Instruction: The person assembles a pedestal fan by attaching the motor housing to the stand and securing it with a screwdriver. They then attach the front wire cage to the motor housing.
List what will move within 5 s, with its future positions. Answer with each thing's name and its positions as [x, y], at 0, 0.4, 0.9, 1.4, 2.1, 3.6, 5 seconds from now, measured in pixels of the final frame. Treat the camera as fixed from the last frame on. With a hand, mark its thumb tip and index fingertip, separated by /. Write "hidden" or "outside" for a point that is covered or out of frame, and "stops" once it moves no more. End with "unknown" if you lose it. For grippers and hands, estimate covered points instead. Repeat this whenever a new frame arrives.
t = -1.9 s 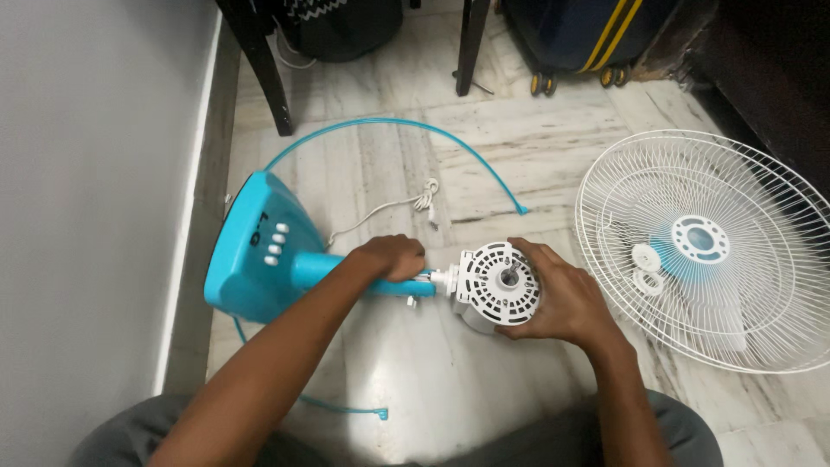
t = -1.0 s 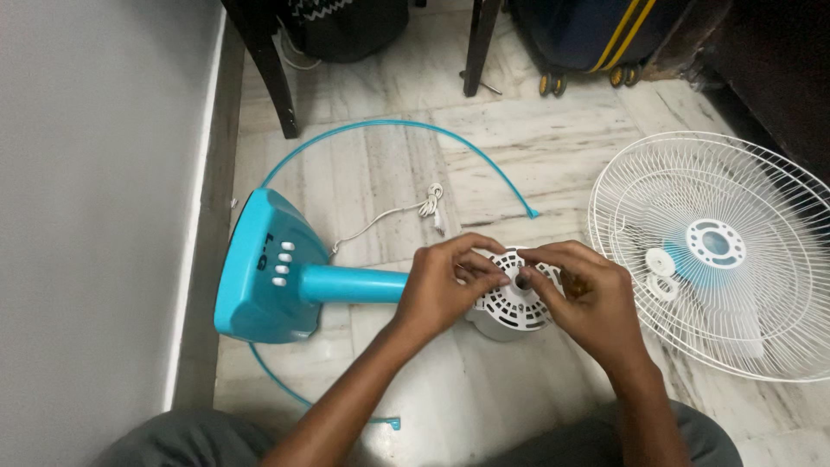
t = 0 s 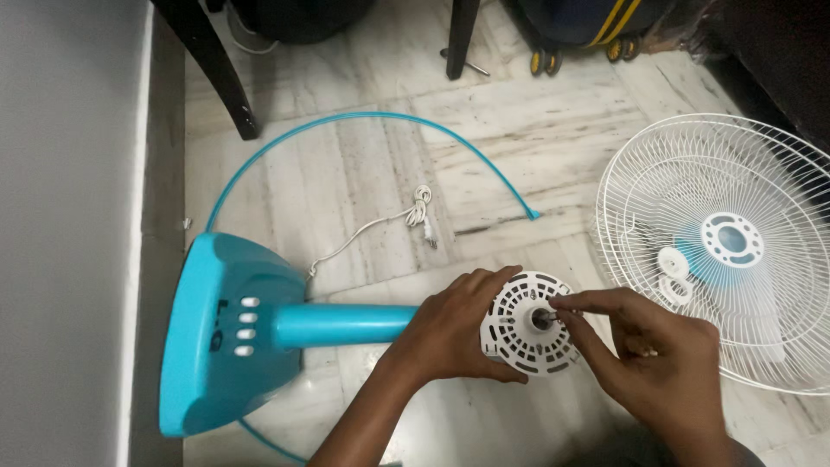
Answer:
yellow-handled screwdriver: [633, 345] [584, 355] [548, 357] [556, 358] [558, 364] [594, 324] [590, 303]
left hand: [518, 386]/[515, 269] [522, 386]/[514, 272] [519, 409]/[523, 274] [529, 378]/[516, 309] [532, 377]/[524, 305] [518, 324]/[518, 312] [517, 310]/[517, 295]
right hand: [572, 326]/[570, 294] [548, 348]/[548, 324] [519, 347]/[526, 324] [529, 345]/[538, 324] [529, 356]/[537, 331] [568, 334]/[572, 312] [561, 315]/[562, 312]

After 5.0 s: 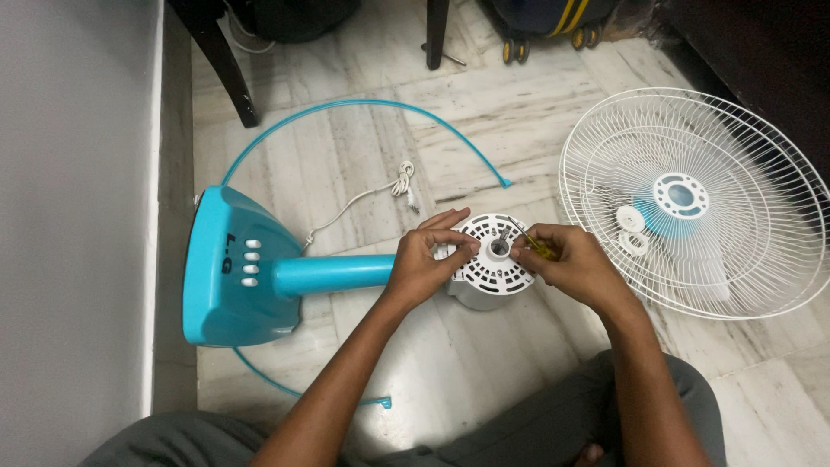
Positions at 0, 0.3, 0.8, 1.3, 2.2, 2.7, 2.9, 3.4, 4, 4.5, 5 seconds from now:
left hand: [476, 254]/[476, 242] [470, 258]/[478, 247] [473, 253]/[477, 231] [479, 314]/[464, 218] stops
right hand: [513, 256]/[516, 256] [509, 258]/[513, 259] [510, 256]/[511, 258] [521, 257]/[526, 238] [498, 260]/[492, 248] [498, 256]/[492, 247] [500, 257]/[496, 250] [500, 262]/[497, 255] [500, 262]/[498, 248] [495, 249]/[488, 239] [494, 244]/[475, 227]

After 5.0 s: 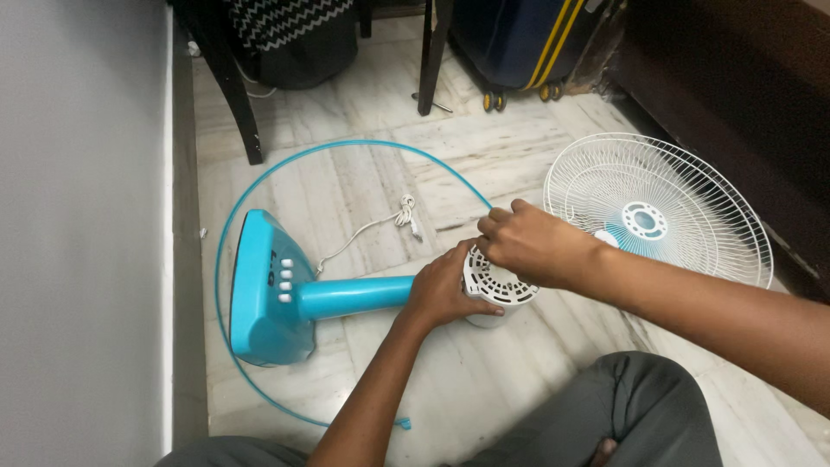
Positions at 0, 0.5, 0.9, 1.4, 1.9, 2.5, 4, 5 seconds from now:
right hand: [512, 256]/[492, 242] [509, 251]/[480, 243] [507, 249]/[495, 244] [509, 253]/[487, 243] [508, 252]/[511, 249] [507, 253]/[489, 244] [496, 261]/[493, 247] [504, 263]/[495, 247]

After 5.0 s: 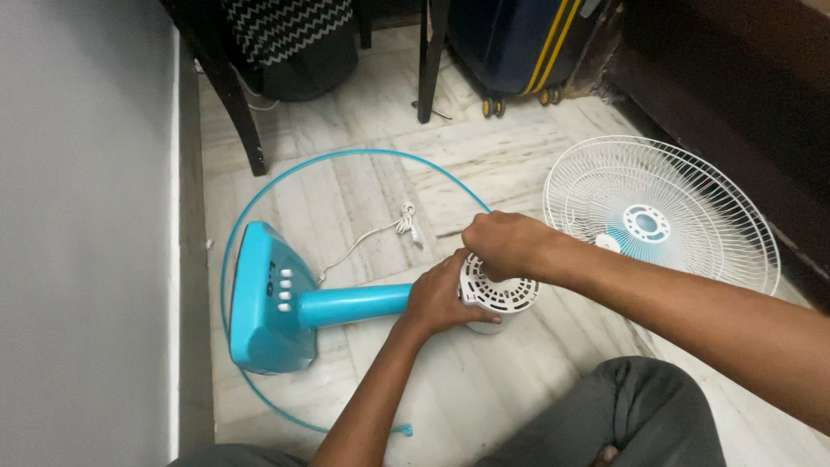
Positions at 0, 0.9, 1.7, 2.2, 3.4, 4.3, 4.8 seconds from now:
turquoise fan stand with white motor housing: [371, 301] [369, 305] [383, 296] [389, 285] [388, 280] [396, 286] [396, 286]
yellow-handled screwdriver: hidden hidden [555, 256] [548, 263] [619, 256] [647, 257] [707, 278]
white wire fan cage with ring hub: [651, 226] [651, 226] [651, 226] [651, 226] [651, 226] [668, 217] [647, 178]
left hand: [498, 327]/[476, 248] [496, 329]/[475, 255] [404, 299]/[414, 259] [396, 290]/[404, 268] [411, 293]/[406, 250] [390, 279]/[408, 241] [403, 272]/[417, 237]
right hand: [499, 273]/[489, 257] [504, 266]/[497, 260] [513, 259]/[527, 223] [500, 296]/[521, 222] [580, 274]/[606, 252] [630, 246]/[634, 238] [665, 235]/[661, 228]

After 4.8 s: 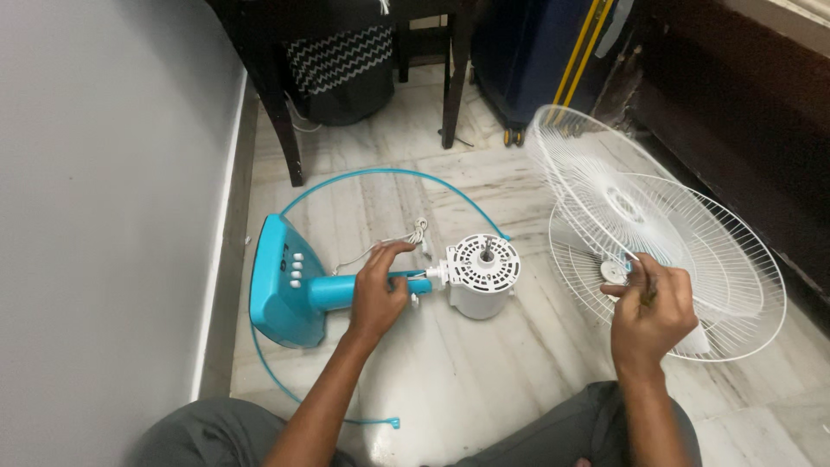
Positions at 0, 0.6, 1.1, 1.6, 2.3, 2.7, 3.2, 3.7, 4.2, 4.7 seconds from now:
yellow-handled screwdriver: [647, 296] [598, 290] [575, 288] [545, 298] [534, 291] stops
white wire fan cage with ring hub: [632, 210] [476, 191] [451, 184] [452, 205] [485, 250] [485, 261] [490, 233] [465, 169] [488, 241] [484, 197]
left hand: [394, 279]/[409, 248] [386, 242]/[380, 206] [343, 246]/[355, 207] [329, 253]/[352, 222] [337, 246]/[375, 234] [332, 234]/[364, 240] [317, 225]/[378, 220] [415, 266]/[392, 222] [342, 234]/[394, 223] [358, 240]/[375, 221]
right hand: [636, 262]/[633, 254] [514, 307]/[500, 294] [571, 289]/[577, 282] [560, 287]/[555, 285] [664, 235]/[596, 228] [657, 251]/[604, 241] [655, 255]/[629, 245] [564, 259]/[550, 238] [650, 237]/[585, 218] [598, 258]/[590, 227]

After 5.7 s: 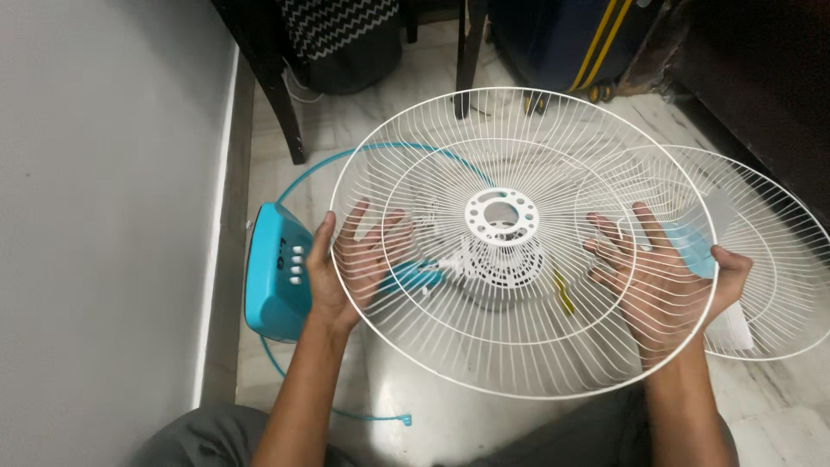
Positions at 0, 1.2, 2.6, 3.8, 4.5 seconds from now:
white wire fan cage with ring hub: [507, 223] [516, 244] [512, 258] stops
left hand: [329, 213]/[375, 200] [363, 233]/[386, 205] [377, 276]/[376, 233] [379, 280]/[379, 241] [377, 279]/[378, 240]
right hand: [718, 249]/[642, 211] [710, 232]/[652, 214] [684, 226]/[634, 225] [675, 236]/[635, 231] [675, 241]/[639, 232]

